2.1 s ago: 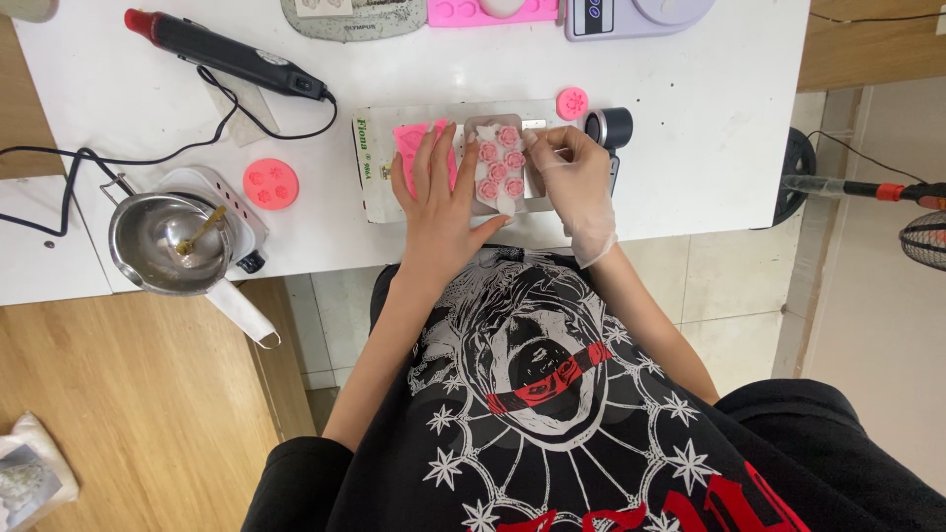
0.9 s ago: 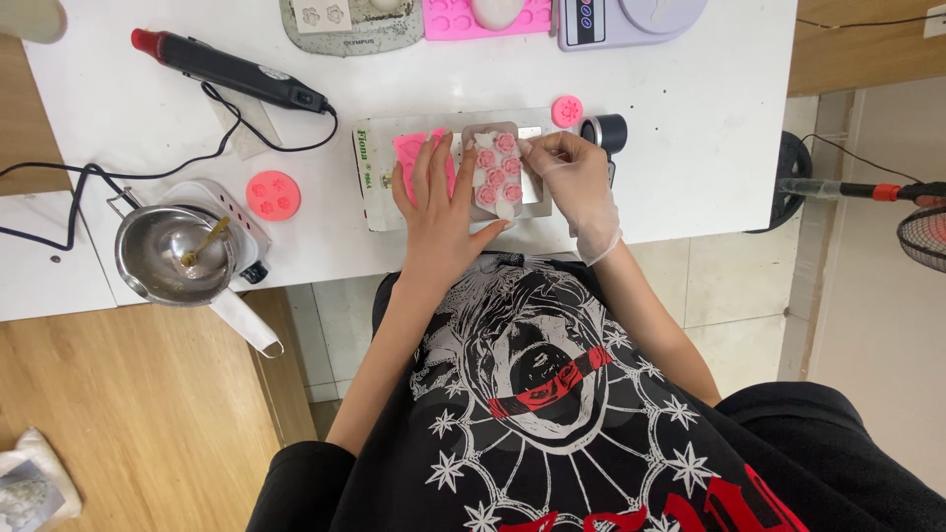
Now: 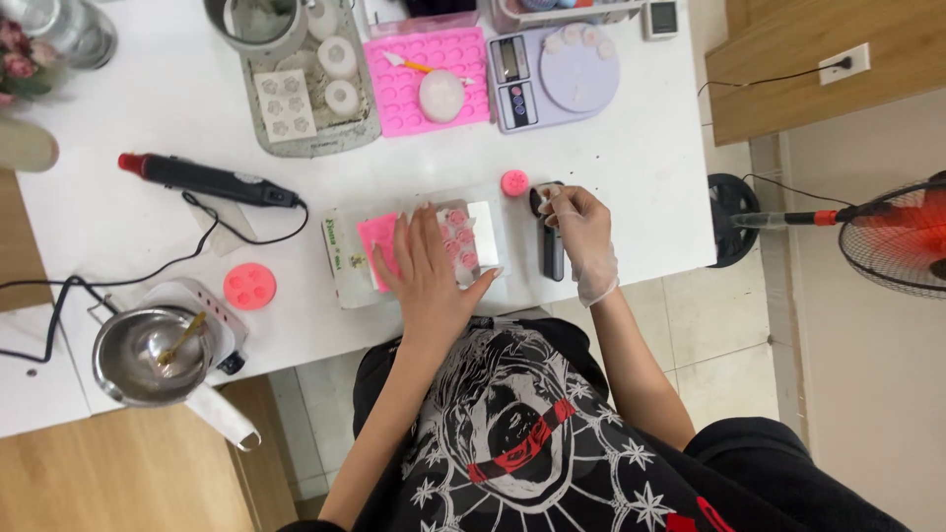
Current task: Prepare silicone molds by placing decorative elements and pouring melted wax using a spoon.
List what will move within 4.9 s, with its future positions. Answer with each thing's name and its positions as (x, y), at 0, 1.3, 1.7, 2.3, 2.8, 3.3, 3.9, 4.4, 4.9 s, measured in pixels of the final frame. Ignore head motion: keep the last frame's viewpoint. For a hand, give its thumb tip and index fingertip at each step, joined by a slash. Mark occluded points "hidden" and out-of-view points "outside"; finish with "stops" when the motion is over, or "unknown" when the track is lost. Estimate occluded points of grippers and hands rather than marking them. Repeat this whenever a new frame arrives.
grey tray with pink wax roses: (455, 242) (438, 249) (442, 250) (437, 253) (442, 256) (458, 262) (468, 263) (456, 259) (465, 262)
metal tweezers: hidden hidden hidden hidden hidden hidden hidden (563, 161) (632, 174)
left hand: (498, 272)/(426, 212) (488, 268)/(404, 246) (473, 268)/(407, 246) (468, 273)/(398, 255) (464, 276)/(405, 243) (460, 297)/(434, 230) (436, 299)/(437, 222) (450, 302)/(431, 230) (447, 288)/(457, 235)
right hand: (552, 191)/(543, 199) (560, 177)/(572, 178) (459, 64)/(458, 61) (492, 80)/(500, 62) (478, 80)/(486, 70) (493, 98)/(502, 70) (492, 101)/(505, 94) (558, 154)/(562, 117) (640, 171)/(628, 183)

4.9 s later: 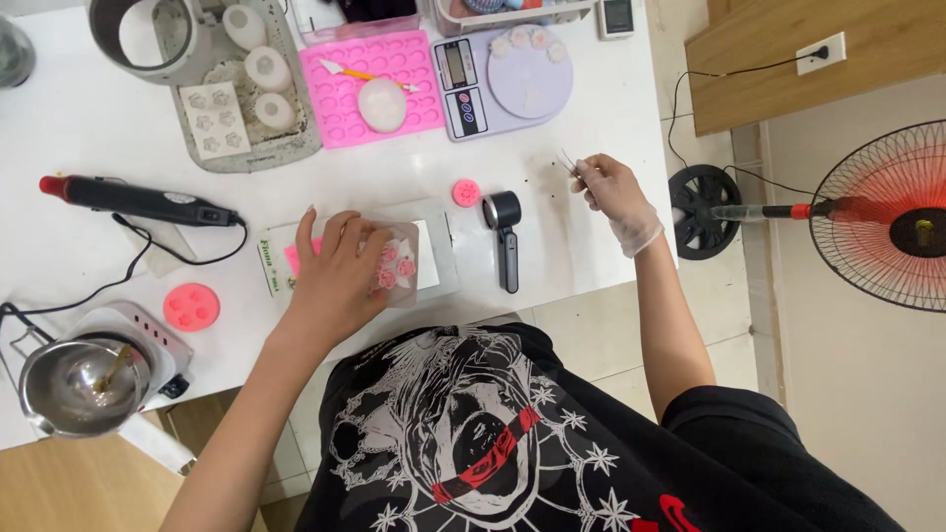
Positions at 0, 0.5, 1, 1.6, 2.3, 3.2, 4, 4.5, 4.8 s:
metal tweezers: (573, 167) (586, 114) (573, 96) (571, 95) (566, 91) (572, 92) (575, 89) (479, 171) (406, 256)
small white wax leaf: hidden (539, 101) (539, 101) (539, 101) (539, 101) (539, 101) (553, 93) (457, 182) (391, 266)
left hand: (378, 291)/(383, 236) (367, 306)/(405, 249) (376, 322)/(391, 244) (394, 309)/(402, 251) (408, 311)/(402, 257) (412, 313)/(403, 259) (398, 306)/(361, 247) (427, 287)/(328, 267) (423, 274)/(330, 259)
right hand: (580, 164)/(571, 176) (584, 121)/(583, 112) (579, 101)/(574, 94) (577, 100)/(576, 96) (578, 92)/(574, 90) (585, 93)/(581, 92) (584, 89)/(575, 88) (478, 173)/(465, 169) (425, 254)/(406, 250)

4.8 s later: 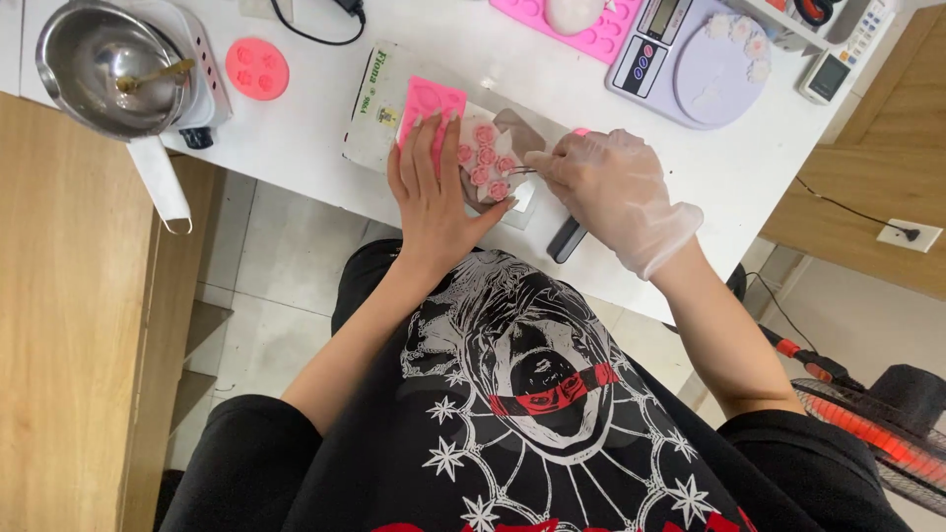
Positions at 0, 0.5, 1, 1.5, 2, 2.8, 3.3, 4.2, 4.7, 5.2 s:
metal tweezers: (528, 168) (520, 167) (517, 169) hidden hidden (536, 190) (522, 191) (514, 194) stops
left hand: (515, 199)/(450, 121) (513, 202)/(463, 121) (514, 203)/(466, 120) (510, 201)/(467, 119) (508, 199)/(485, 133) (502, 216)/(478, 147) (494, 214)/(489, 158) (490, 212)/(489, 180) (489, 211)/(487, 177) (490, 212)/(483, 168)
right hand: (549, 179)/(531, 163) (543, 174)/(519, 157) (537, 180)/(524, 163) (532, 164)/(539, 135) (530, 166)/(545, 144) (556, 200)/(560, 194) (532, 197)/(539, 194) (524, 197)/(538, 208) (520, 195)/(529, 202) (519, 198)/(527, 203)

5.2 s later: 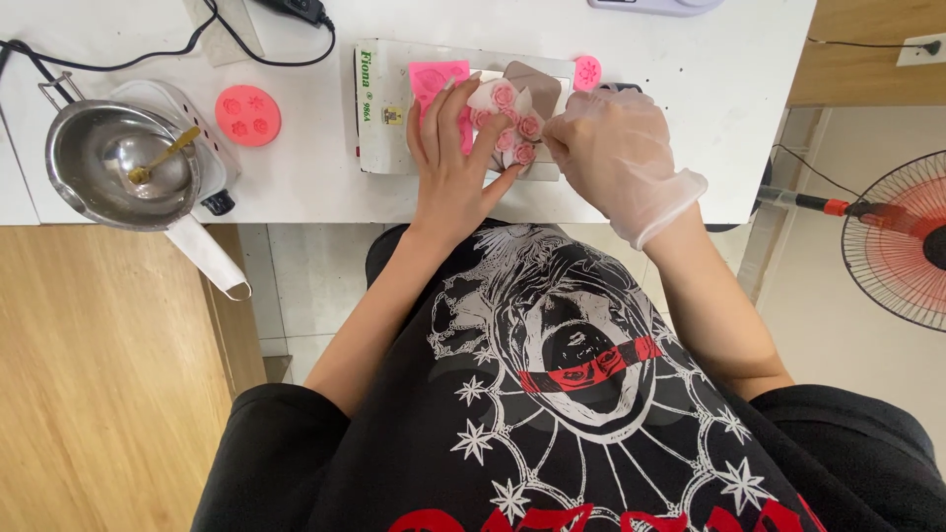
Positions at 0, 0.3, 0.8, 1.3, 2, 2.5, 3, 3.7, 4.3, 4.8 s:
metal tweezers: (538, 139) hidden hidden hidden hidden hidden hidden hidden hidden (577, 116)
left hand: (520, 166)/(503, 121) (519, 166)/(499, 118) (520, 164)/(497, 117) (527, 168)/(482, 87) (528, 169)/(481, 86) (528, 169)/(481, 86) (529, 169)/(482, 86) (530, 170)/(481, 85) (528, 166)/(481, 81) (497, 174)/(553, 80)
right hand: (551, 140)/(561, 143) (552, 142)/(563, 145) (547, 136)/(555, 139) (547, 142)/(556, 140) (547, 138)/(557, 139) (549, 139)/(552, 136) (552, 146)/(561, 147) (552, 146)/(560, 145) (552, 142)/(564, 143) (595, 119)/(596, 111)

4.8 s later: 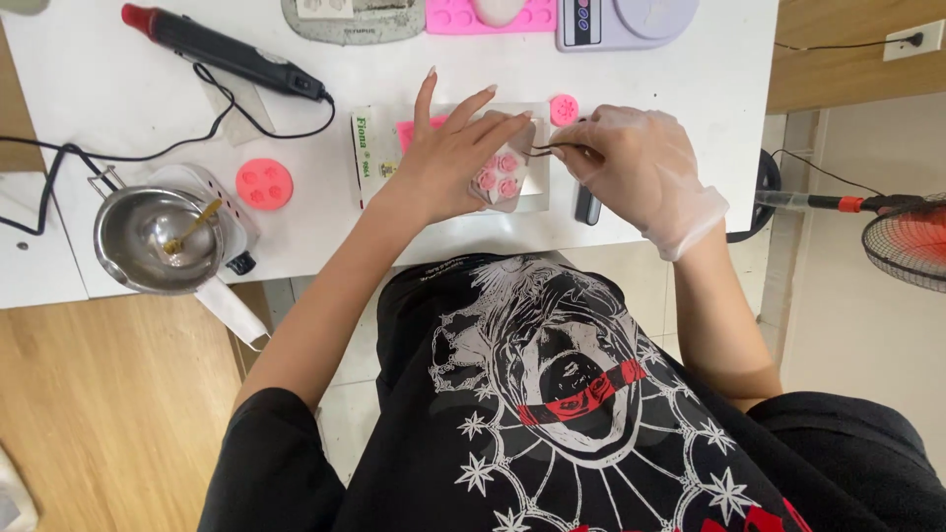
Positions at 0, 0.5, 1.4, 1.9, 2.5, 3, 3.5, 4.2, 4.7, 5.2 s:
grey tray with pink wax roses: (503, 163) (512, 156) (519, 157) stops
metal tweezers: (548, 149) (610, 163) (563, 189) (564, 185) (563, 184) (564, 181) (560, 181) (548, 176) stops
left hand: (487, 205)/(526, 116) (475, 193)/(511, 115) (491, 210)/(499, 126) (504, 206)/(500, 133) (508, 204)/(503, 127) (505, 202)/(500, 128) (504, 202)/(501, 127) (510, 202)/(498, 122) (518, 202)/(499, 115) (518, 204)/(498, 116)
right hand: (565, 150)/(566, 143) (625, 173)/(621, 158) (568, 195)/(565, 195) (570, 187)/(563, 200) (566, 185)/(560, 197) (570, 184)/(565, 198) (568, 182)/(564, 198) (562, 174)/(558, 198) stops

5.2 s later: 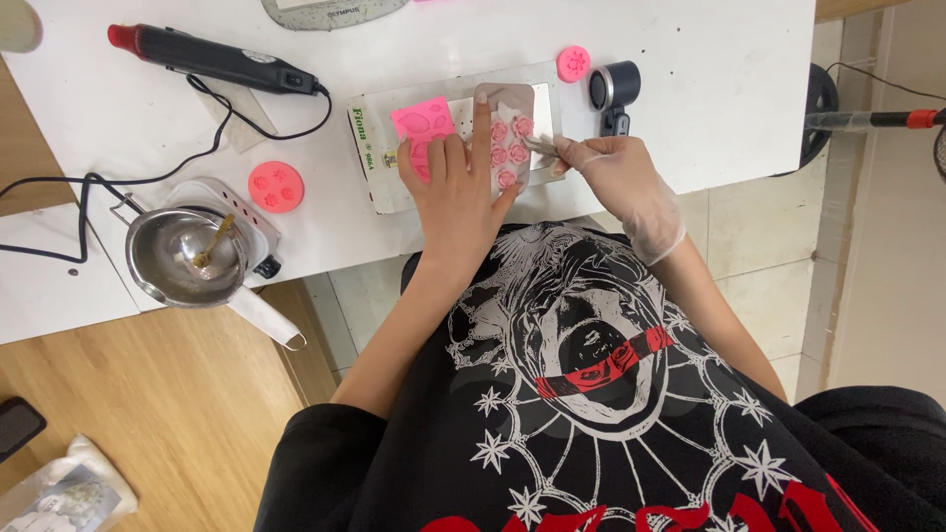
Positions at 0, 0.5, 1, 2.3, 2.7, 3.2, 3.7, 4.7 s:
left hand: (516, 188)/(476, 101) (518, 187)/(476, 101) (520, 187)/(496, 123) (516, 183)/(503, 133) stops

